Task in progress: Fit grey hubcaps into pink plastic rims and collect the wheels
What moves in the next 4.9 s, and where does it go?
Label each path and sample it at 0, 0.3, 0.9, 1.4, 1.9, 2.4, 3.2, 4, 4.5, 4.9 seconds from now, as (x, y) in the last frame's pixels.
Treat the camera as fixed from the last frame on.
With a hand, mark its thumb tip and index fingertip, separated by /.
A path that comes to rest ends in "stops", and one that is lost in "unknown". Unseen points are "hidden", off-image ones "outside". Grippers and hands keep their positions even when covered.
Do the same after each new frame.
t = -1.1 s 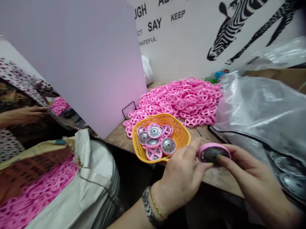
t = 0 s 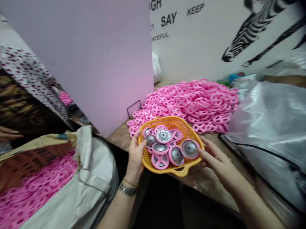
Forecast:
pink plastic rim: hidden hidden hidden (197, 138) (214, 171) (215, 175) (215, 172) (222, 180) (225, 184) (232, 192)
grey hubcap: hidden hidden hidden hidden hidden hidden outside (243, 190) (245, 196) (250, 202)
right hand: (197, 147)/(196, 135) (211, 149)/(204, 144) (192, 132)/(187, 127) (204, 142)/(203, 143) (233, 187)/(226, 186) (290, 194)/(280, 180) outside (248, 192)/(241, 182) (249, 197)/(245, 199) (252, 199)/(245, 198)

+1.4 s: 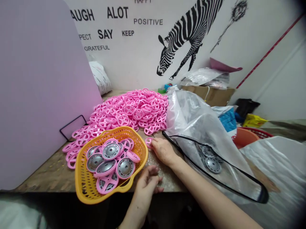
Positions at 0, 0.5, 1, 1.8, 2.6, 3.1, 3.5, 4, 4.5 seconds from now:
pink plastic rim: (150, 142) (163, 168) (165, 171) (165, 168) (170, 173) (172, 175) (176, 180) (152, 153) (140, 152)
grey hubcap: hidden hidden hidden (204, 161) (176, 177) (176, 181) (179, 185) (154, 158) hidden
left hand: (161, 175)/(157, 168) (166, 166)/(167, 166) (167, 170)/(167, 173) (167, 170)/(167, 171) (176, 177)/(175, 172) (175, 180)/(178, 183) (180, 191)/(179, 175) (154, 165)/(151, 145) (70, 165)/(70, 156)
right hand: (152, 146)/(152, 147) (168, 179)/(164, 180) (201, 162)/(196, 155) (211, 164)/(206, 161) (178, 176)/(174, 170) (179, 181)/(178, 183) (179, 182)/(177, 183) (172, 172)/(168, 161) (171, 176)/(169, 170)

